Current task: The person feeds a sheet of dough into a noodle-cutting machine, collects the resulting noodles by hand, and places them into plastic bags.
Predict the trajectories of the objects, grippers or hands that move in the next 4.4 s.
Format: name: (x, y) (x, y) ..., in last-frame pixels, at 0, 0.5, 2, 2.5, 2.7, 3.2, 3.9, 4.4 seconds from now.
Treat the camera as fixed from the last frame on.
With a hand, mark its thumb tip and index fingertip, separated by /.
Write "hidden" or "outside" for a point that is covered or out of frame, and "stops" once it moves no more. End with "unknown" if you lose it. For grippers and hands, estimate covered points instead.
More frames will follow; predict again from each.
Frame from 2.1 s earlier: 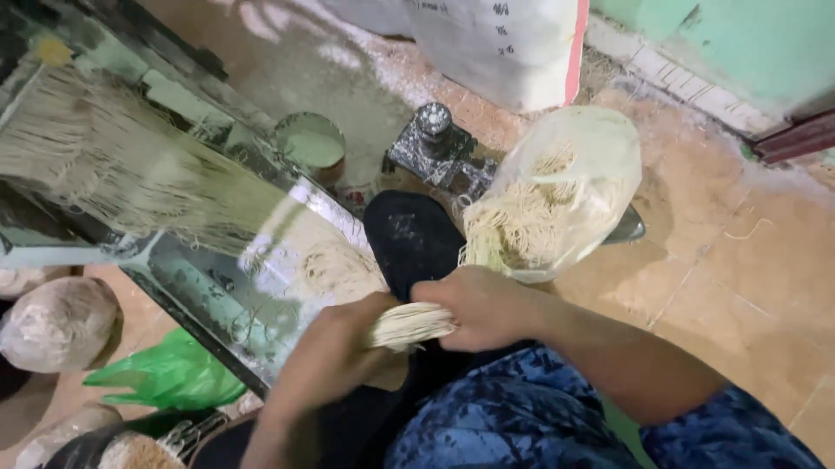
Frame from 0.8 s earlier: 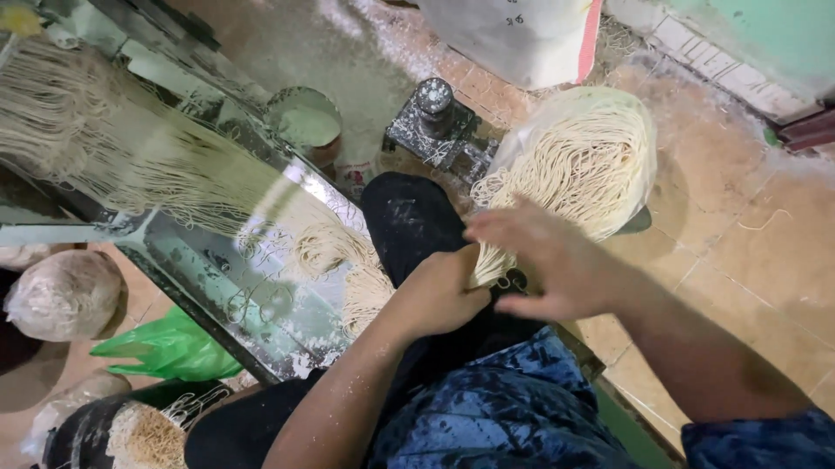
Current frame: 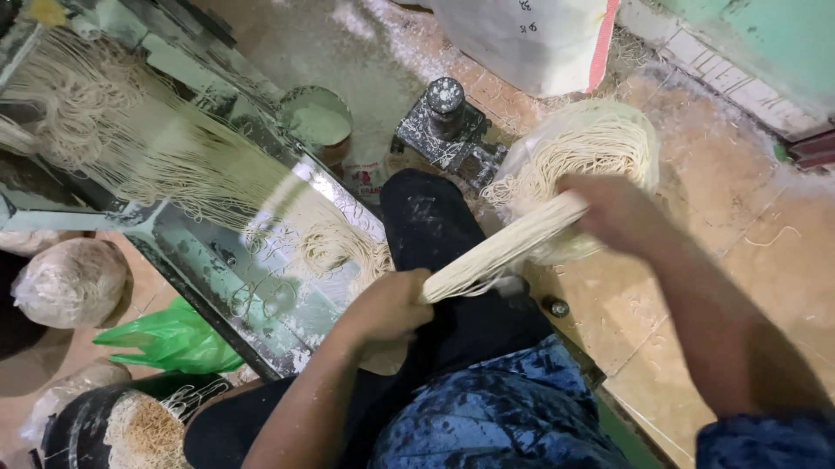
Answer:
bunch of fresh noodles: (506, 248) (542, 205) (617, 175) (597, 166) (589, 167) (540, 174) (623, 170) (642, 155)
translucent plastic bag: (581, 169) (581, 169) (605, 169) (609, 165) (612, 165) (593, 169) (616, 154) (618, 150)
left hand: (436, 314)/(434, 301) (509, 251)/(504, 232) (595, 225)/(561, 122) (599, 195)/(596, 134) (598, 201)/(582, 145) (558, 213)/(524, 149) (621, 199)/(614, 152) (648, 217)/(603, 118)
right hand: (576, 226)/(556, 190) (525, 268)/(496, 201) (659, 157)/(673, 142) (653, 172)/(660, 140) (629, 204)/(646, 137) (663, 144)/(668, 105) (691, 77)/(675, 93) (698, 75)/(681, 87)

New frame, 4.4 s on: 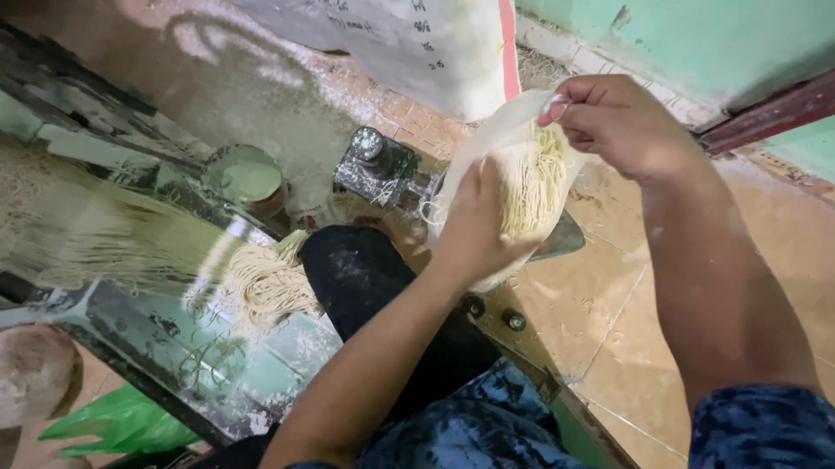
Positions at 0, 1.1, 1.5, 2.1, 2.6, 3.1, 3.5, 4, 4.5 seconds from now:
bunch of fresh noodles: (528, 185) (364, 208) outside outside outside (170, 464) (172, 453) outside outside
translucent plastic bag: (509, 182) (392, 208) (31, 431) outside outside (206, 441) (206, 440) (185, 461) (155, 468)
left hand: (544, 241)/(489, 156) (96, 281)/(117, 343) outside outside/(48, 461) outside outside (228, 416)/(220, 392) outside outside

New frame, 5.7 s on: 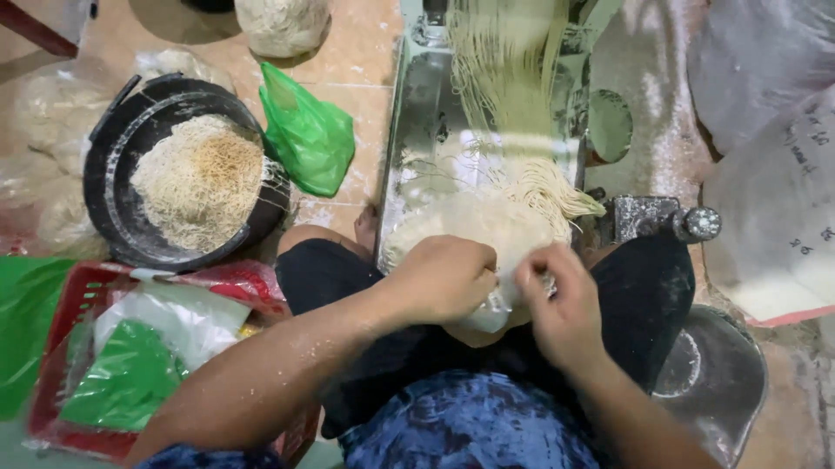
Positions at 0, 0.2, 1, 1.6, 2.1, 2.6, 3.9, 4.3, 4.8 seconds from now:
bunch of fresh noodles: (463, 232) (466, 232) (475, 245) (463, 238) (470, 243) (475, 240) (365, 172) (368, 22) (355, 15)
translucent plastic bag: (476, 241) (472, 245) (474, 257) (472, 247) (473, 251) (478, 249) (361, 160) (365, 17) (355, 15)
left hand: (487, 276)/(485, 283) (492, 263)/(491, 276) (447, 253)/(456, 255) (467, 260)/(463, 256) (463, 258)/(466, 264) (462, 277)/(450, 248) (263, 39)/(265, 59) outside (307, 159)/(308, 148)
right hand: (502, 275)/(508, 271) (501, 284)/(501, 289) (506, 311)/(505, 319) (469, 261)/(451, 223) (470, 275)/(464, 261) (498, 257)/(499, 252) (372, 183)/(380, 173) (362, 221)/(355, 196) (367, 214)/(358, 185)

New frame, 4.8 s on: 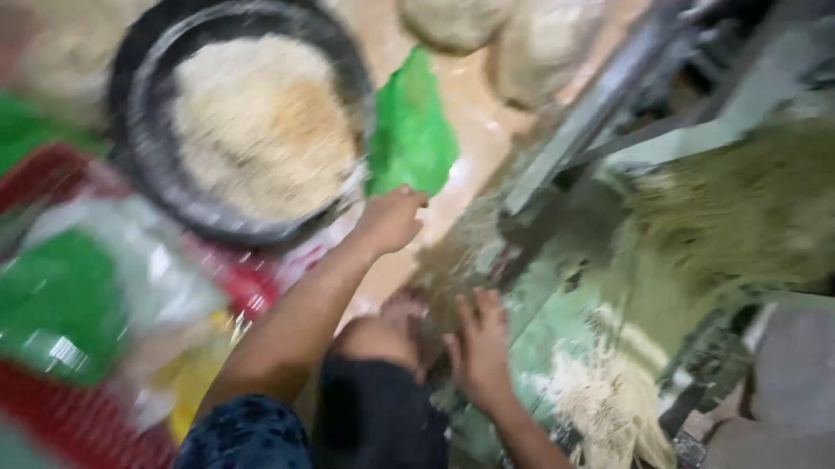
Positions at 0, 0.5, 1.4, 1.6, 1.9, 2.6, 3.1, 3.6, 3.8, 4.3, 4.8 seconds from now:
translucent plastic bag: hidden hidden (166, 230) (165, 237) (71, 281) outside outside outside outside outside outside
left hand: (415, 222)/(422, 207) (240, 378)/(201, 358) (206, 250)/(185, 243) (205, 250)/(208, 257) (119, 307)/(99, 315) outside (379, 446)/(367, 386) (418, 447)/(415, 413) outside outside outside
right hand: (447, 338)/(458, 300) (470, 403)/(496, 369) (508, 410)/(529, 372) (520, 411)/(534, 368) (511, 395)/(527, 365) outside/(238, 460) outside/(538, 464) outside outside outside outside

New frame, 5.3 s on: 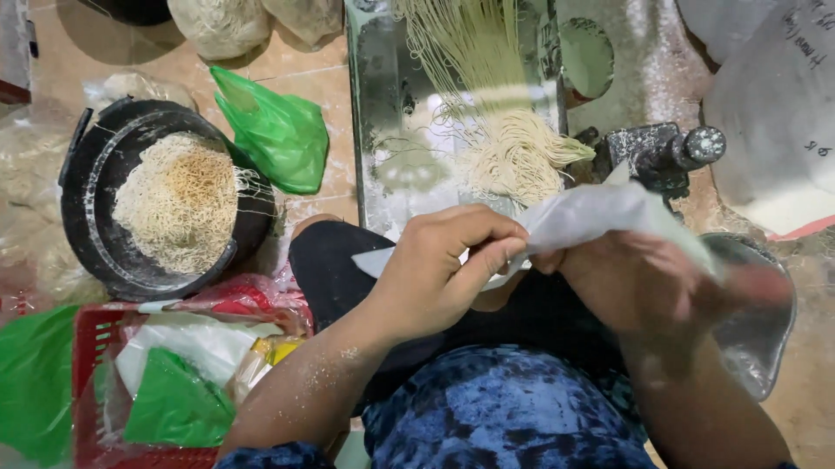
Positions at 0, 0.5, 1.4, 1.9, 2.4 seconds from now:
translucent plastic bag: (574, 221) (582, 221) (616, 184) (540, 195) (491, 205)
translucent plastic bag: hidden hidden hidden (335, 198) (248, 338)
left hand: (516, 244)/(523, 248) (538, 232)/(540, 233) (524, 226)/(539, 219) (238, 216)/(237, 201) (219, 412)/(210, 405)
right hand: (771, 286)/(578, 225) (565, 239)/(580, 216) (568, 217)/(563, 230) (638, 174)/(626, 197) (585, 167)/(567, 205)

